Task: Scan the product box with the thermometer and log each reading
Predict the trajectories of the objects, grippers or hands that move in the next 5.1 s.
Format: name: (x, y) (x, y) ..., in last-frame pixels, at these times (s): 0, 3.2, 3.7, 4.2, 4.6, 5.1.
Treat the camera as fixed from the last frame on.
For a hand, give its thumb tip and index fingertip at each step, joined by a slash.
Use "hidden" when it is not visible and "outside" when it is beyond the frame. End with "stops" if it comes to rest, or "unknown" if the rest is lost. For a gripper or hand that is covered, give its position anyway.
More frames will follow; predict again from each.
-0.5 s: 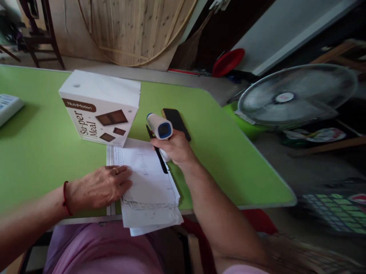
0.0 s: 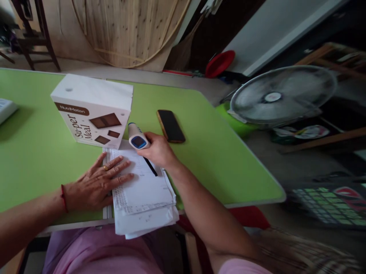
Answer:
white Super Meal product box: (94, 113) (94, 113) (94, 113) (94, 112) (100, 108) (123, 103)
white and blue infrared thermometer: (139, 139) hidden (225, 120) (173, 123) (191, 121) (144, 148)
black smartphone in orange case: (171, 126) (171, 126) (171, 126) (168, 122) (185, 121) (183, 127)

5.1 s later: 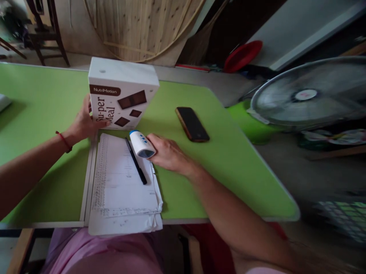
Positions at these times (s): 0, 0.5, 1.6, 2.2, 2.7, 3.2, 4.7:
white Super Meal product box: (121, 96) (122, 97) (123, 97) (123, 97) (123, 97) (124, 97) (129, 116)
white and blue infrared thermometer: (144, 145) (151, 140) (133, 171) (166, 137) (141, 159) (139, 168) (141, 177)
black pen: (136, 162) (136, 162) hidden (168, 156) (158, 144) stops
stack of paper log sheets: (125, 185) (137, 182) (138, 190) (135, 190) (132, 190) (131, 201) (131, 201)
left hand: (111, 125)/(102, 100) (108, 127)/(100, 108) (112, 143)/(111, 138) (116, 185)/(126, 153) (113, 180)/(124, 158) (105, 124)/(103, 109) (110, 137)/(111, 118)
right hand: (146, 153)/(147, 149) (151, 148)/(153, 144) (135, 173)/(132, 169) (162, 144)/(165, 144) (147, 158)/(140, 152) (145, 165)/(134, 159) (149, 173)/(142, 173)

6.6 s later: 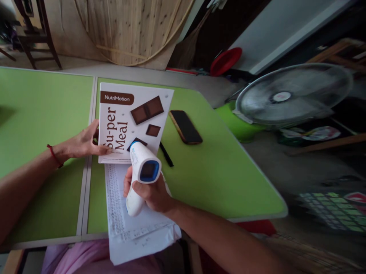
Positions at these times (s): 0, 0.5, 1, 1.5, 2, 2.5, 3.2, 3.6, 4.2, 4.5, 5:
white Super Meal product box: (134, 123) (134, 123) (134, 123) (131, 114) (127, 110) (135, 103) stops
white and blue infrared thermometer: (142, 172) (142, 172) (142, 172) (145, 167) (137, 164) (145, 157) (154, 146) stops
black pen: (165, 153) (165, 153) (165, 153) (165, 153) (165, 153) (165, 153) (165, 153) (157, 136) (141, 149) (114, 131) (117, 132)
left hand: (116, 152)/(116, 127) (116, 152)/(116, 129) (115, 153)/(116, 127) (110, 141)/(107, 115) (106, 138)/(102, 110) (134, 198)/(138, 167) (129, 216)/(136, 172) (132, 217)/(136, 174) (141, 223)/(142, 178) (140, 224)/(140, 174) (138, 226)/(140, 170)
right hand: (125, 184)/(129, 185) (125, 185)/(128, 184) (125, 184)/(128, 183) (132, 174)/(132, 172) (132, 171)/(132, 170) (149, 157)/(144, 160) (155, 156)/(155, 147) (162, 139)/(160, 135) (149, 157)/(143, 160) (128, 151)/(126, 150) (128, 150)/(130, 154)

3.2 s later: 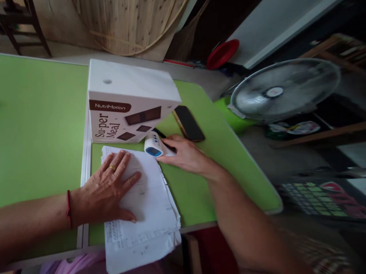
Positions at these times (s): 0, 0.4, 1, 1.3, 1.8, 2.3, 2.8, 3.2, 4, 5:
black pen: (164, 139) (167, 137) (196, 183) (162, 156) (163, 158) (159, 156) stops
left hand: (132, 222)/(139, 174) (136, 223)/(138, 177) (145, 229)/(145, 180) (145, 230)/(142, 176) (142, 232)/(142, 172) (141, 230)/(142, 171) stops
right hand: (157, 156)/(157, 146) (164, 137)/(161, 132) (160, 164)/(151, 166) (131, 153)/(128, 152) (130, 152)/(133, 156) stops

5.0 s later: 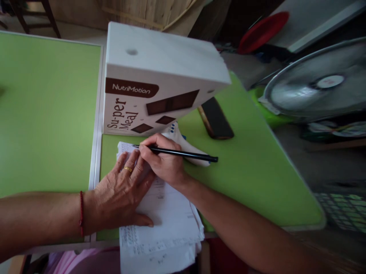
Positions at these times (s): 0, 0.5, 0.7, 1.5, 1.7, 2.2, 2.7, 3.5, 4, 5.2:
black pen: (176, 153) (177, 153) (178, 153) (181, 154) (180, 154) (180, 154) (182, 154) (179, 153) (178, 153) (157, 176)
left hand: (151, 225)/(155, 166) (150, 225)/(155, 165) (151, 225)/(155, 166) (149, 225)/(154, 167) (150, 225)/(154, 166) (150, 225)/(154, 167) (150, 225)/(153, 167) (149, 225)/(154, 167) (150, 225)/(154, 167) (122, 157)/(120, 152)
right hand: (141, 145)/(143, 151) (141, 145)/(144, 151) (142, 145)/(144, 151) (145, 144)/(147, 152) (145, 144)/(147, 151) (145, 144)/(147, 151) (147, 144)/(148, 152) (144, 144)/(146, 151) (144, 144)/(146, 152) (158, 158)/(147, 158)

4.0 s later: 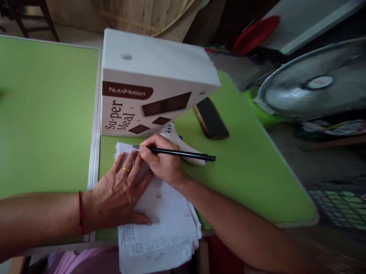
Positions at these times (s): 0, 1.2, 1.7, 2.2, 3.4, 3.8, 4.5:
white Super Meal product box: (154, 86) (154, 86) (144, 95) (147, 93) stops
white and blue infrared thermometer: (179, 142) (179, 142) (169, 139) (177, 133) (159, 154) stops
black pen: (175, 153) (156, 178) (163, 202) stops
left hand: (149, 225)/(152, 167) (120, 157)/(118, 153) (126, 128)/(111, 92) (127, 132)/(116, 110) (128, 127)/(117, 117) stops
right hand: (142, 145)/(144, 152) (156, 158)/(146, 158) (165, 146)/(164, 140) (170, 140)/(178, 137) (146, 160)/(145, 159) (146, 160)/(146, 159) (145, 161)/(149, 165)

